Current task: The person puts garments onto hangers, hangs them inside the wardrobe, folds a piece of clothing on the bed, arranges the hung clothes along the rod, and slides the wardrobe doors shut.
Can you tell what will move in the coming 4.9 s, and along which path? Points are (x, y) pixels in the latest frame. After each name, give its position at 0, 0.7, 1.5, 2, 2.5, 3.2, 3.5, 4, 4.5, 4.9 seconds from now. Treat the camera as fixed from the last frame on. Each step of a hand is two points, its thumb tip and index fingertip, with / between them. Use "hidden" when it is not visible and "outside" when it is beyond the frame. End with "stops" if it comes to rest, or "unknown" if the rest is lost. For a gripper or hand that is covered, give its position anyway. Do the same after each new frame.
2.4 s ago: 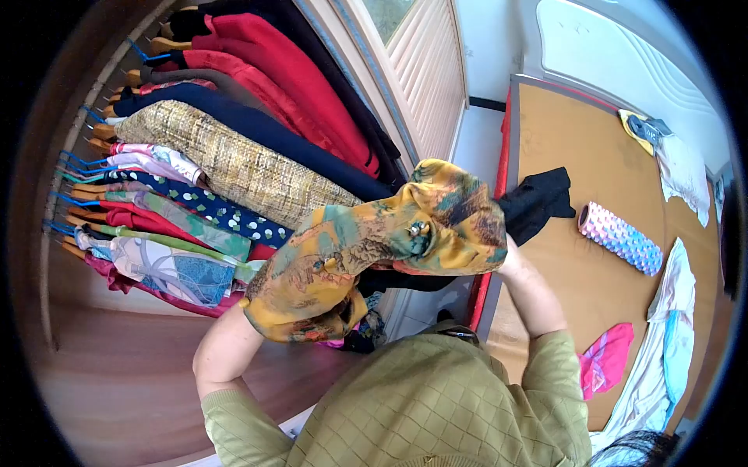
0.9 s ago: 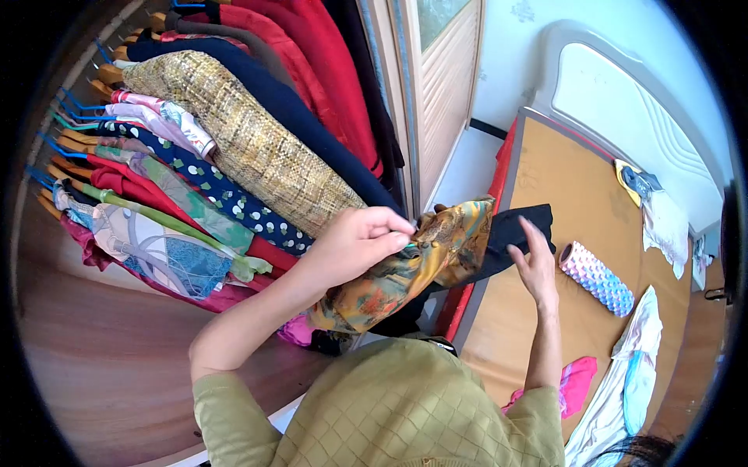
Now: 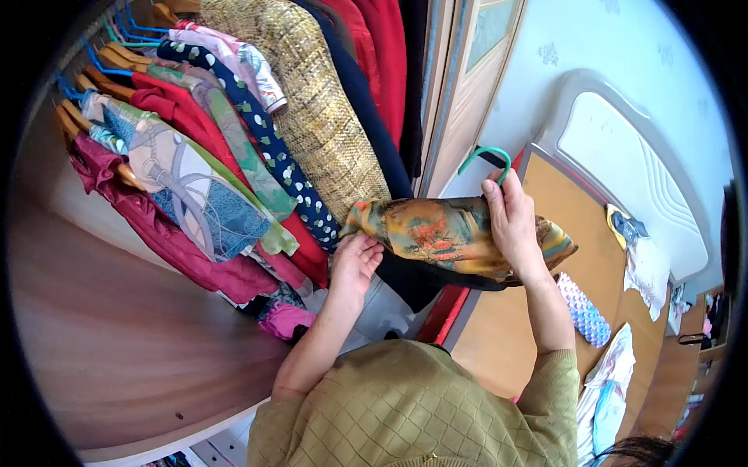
yellow patterned blouse: (450, 236) (482, 234) (490, 220) (424, 224) (444, 225) (398, 280) (356, 276) (358, 292) (310, 338) (332, 354)
green hanger: (503, 173) (527, 165) (553, 63) (483, 159) (506, 146) (478, 168) (438, 220) (431, 201) (421, 228) (353, 279)
black trousers: (421, 280) (424, 275) (424, 318) (380, 309) (406, 307) (430, 229) (376, 227) (394, 248) (419, 333) (282, 330)
left hand: (358, 231)/(364, 231) (391, 192)/(397, 194) (349, 168)/(427, 141) (297, 133)/(341, 108) (256, 179)/(275, 156) (344, 256)/(368, 241) (285, 259)/(315, 240) (305, 264)/(354, 247) (219, 354)/(240, 329) (292, 376)/(295, 379)
right hand: (486, 181)/(493, 182) (511, 174)/(523, 182) (537, 71)/(552, 83) (466, 178)/(471, 165) (498, 161)/(511, 163) (459, 187)/(465, 180) (427, 234)/(435, 236) (416, 211)/(419, 218) (410, 228)/(408, 230) (345, 271)/(356, 267)

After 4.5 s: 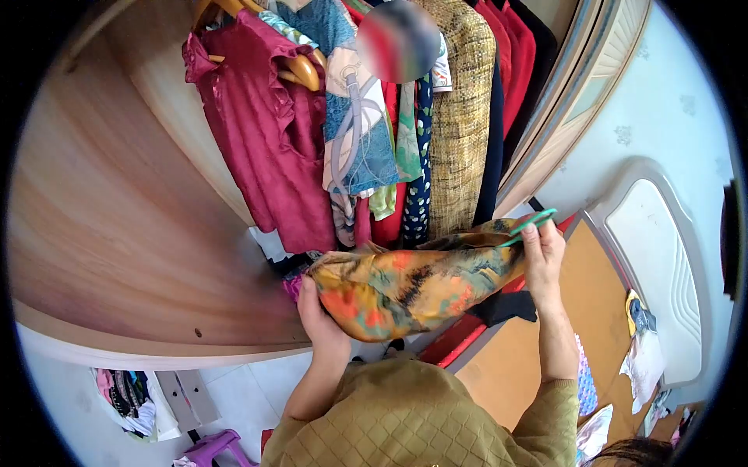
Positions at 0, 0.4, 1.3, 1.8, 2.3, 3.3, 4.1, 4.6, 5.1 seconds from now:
yellow patterned blouse: (415, 286) (413, 312) (386, 337) (383, 357) (369, 352) (384, 334) (385, 333) (414, 339) (403, 326)
green hanger: (532, 224) (489, 240) (383, 301) (364, 338) (375, 289) (394, 307) (419, 283) (426, 267) (430, 267)
black trousers: (503, 308) (392, 270) (308, 332) (305, 345) (324, 339) (332, 313) (352, 322) (364, 338) (358, 312)
left hand: (302, 278)/(329, 262) (338, 331)/(337, 336) (301, 328)/(312, 326) (318, 319)/(329, 311) (328, 343)/(324, 316) (324, 272)/(344, 257) (357, 301)/(382, 289) (362, 324)/(390, 310) (324, 275)/(355, 264)
right hand: (527, 221)/(519, 224) (494, 228)/(489, 233) (380, 300)/(393, 294) (364, 337)/(377, 335) (373, 299)/(389, 299) (397, 315)/(412, 314) (416, 290)/(432, 292) (418, 277)/(436, 281) (425, 280)/(439, 280)

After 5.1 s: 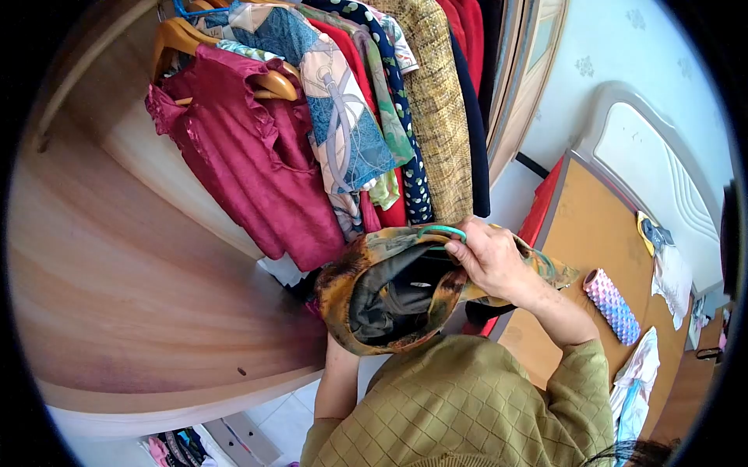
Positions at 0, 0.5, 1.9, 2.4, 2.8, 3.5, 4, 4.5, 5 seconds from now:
yellow patterned blouse: (442, 298) (431, 294) (446, 294) (441, 295) (459, 289) (432, 308) (413, 296) (421, 233) (436, 254)
green hanger: (450, 233) (427, 258) (442, 261) (455, 259) (496, 219) (459, 230) (395, 215) (364, 188) (340, 179)
black trousers: (395, 298) (391, 284) (413, 296) (396, 300) (413, 272) (392, 289) (352, 291) (346, 244) (386, 253)
left hand: (352, 273)/(378, 253) (351, 255)/(371, 245) (344, 261)/(361, 251) (353, 258)/(367, 249) (369, 283)/(373, 277) (323, 265)/(322, 262) (310, 237)/(304, 258) (282, 207)/(281, 220) (372, 172)/(361, 177)
right hand: (449, 247)/(463, 244) (437, 268)/(452, 260) (453, 268)/(467, 263) (468, 263)/(478, 260) (494, 219)/(497, 220) (470, 216)/(472, 222) (456, 234)/(451, 188) (498, 182)/(497, 171) (499, 189)/(500, 175)

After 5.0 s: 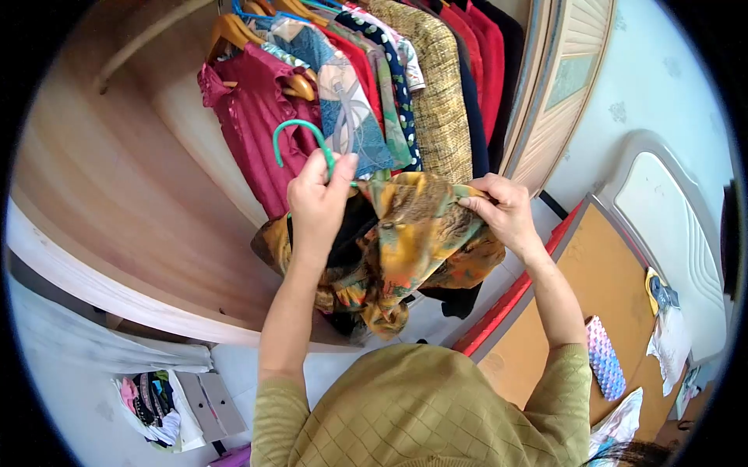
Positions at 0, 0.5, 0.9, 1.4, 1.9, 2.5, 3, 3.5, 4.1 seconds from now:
yellow patterned blouse: (397, 239) (407, 223) (385, 244) (376, 253) (379, 250) (406, 242) (403, 241) (410, 242) (418, 228)
green hanger: (327, 163) (263, 118) (304, 119) (325, 142) (318, 144) (323, 161) (344, 170) (319, 166) (344, 155)
black trousers: (353, 228) (328, 199) (363, 200) (361, 219) (356, 220) (369, 220) (383, 215) (385, 208) (367, 214)
left hand: (351, 162)/(345, 165) (286, 102)/(290, 121) (323, 110)/(318, 129) (347, 141)/(334, 150) (340, 142)/(329, 150) (348, 164)/(334, 165) (367, 170)/(351, 171) (344, 161)/(333, 164) (377, 158)/(362, 157)
right hand: (469, 197)/(473, 186) (512, 206)/(511, 209) (494, 220)/(503, 198) (466, 195)/(467, 189) (468, 203)/(472, 203) (496, 197)/(502, 201) (491, 215)/(500, 218) (504, 249)/(505, 248) (441, 258)/(448, 245)

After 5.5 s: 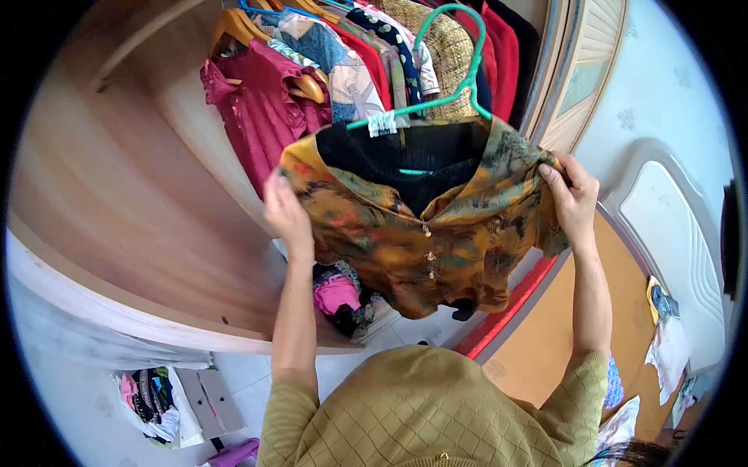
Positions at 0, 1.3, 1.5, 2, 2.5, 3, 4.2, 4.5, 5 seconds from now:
yellow patterned blouse: (427, 233) (405, 183) (387, 171) (379, 175) (415, 155) (244, 128) (286, 156) stops
green hanger: (467, 84) outside outside outside outside outside hidden hidden hidden
black trousers: (403, 152) (360, 74) (355, 43) (344, 34) (330, 37) (354, 282) hidden hidden hidden
left hand: (275, 179)/(275, 169) (275, 30)/(257, 25) (252, 5)/(236, 1) (242, 14)/(232, 10) (252, 27)/(219, 21) (323, 201)/(341, 187) (384, 148)/(357, 133) (400, 177)/(378, 163) (482, 262)/(480, 239)
right hand: (545, 168)/(550, 156) (571, 119)/(568, 109) (586, 87)/(575, 81) (615, 64)/(574, 28) (621, 76)/(596, 58) (290, 30)/(283, 29) (457, 318)/(459, 312) (452, 434)/(455, 434) outside

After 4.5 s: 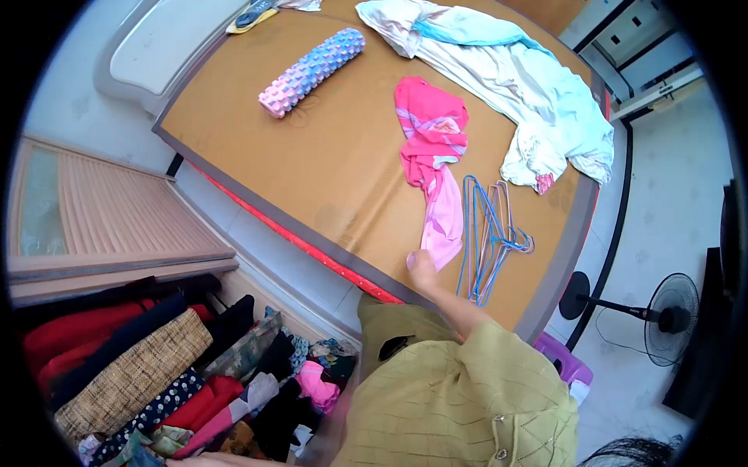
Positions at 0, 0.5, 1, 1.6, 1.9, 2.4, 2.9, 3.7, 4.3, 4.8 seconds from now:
bunch of wire hangers: (491, 237) (489, 235) (497, 211) (215, 381) (227, 446) (239, 441) outside hidden hidden hidden
left hand: (171, 458)/outside (191, 363)/(173, 372) (235, 299)/(219, 296) (269, 349)/(267, 338) (254, 418)/(248, 402) (231, 421)/(210, 401) outside unknown
right hand: (416, 264)/(416, 257) (480, 263)/(495, 270) (486, 244)/(489, 245) (305, 376)/(269, 356) (307, 403)/(262, 399) (252, 376)/(225, 383) (231, 454)/(233, 453) unknown

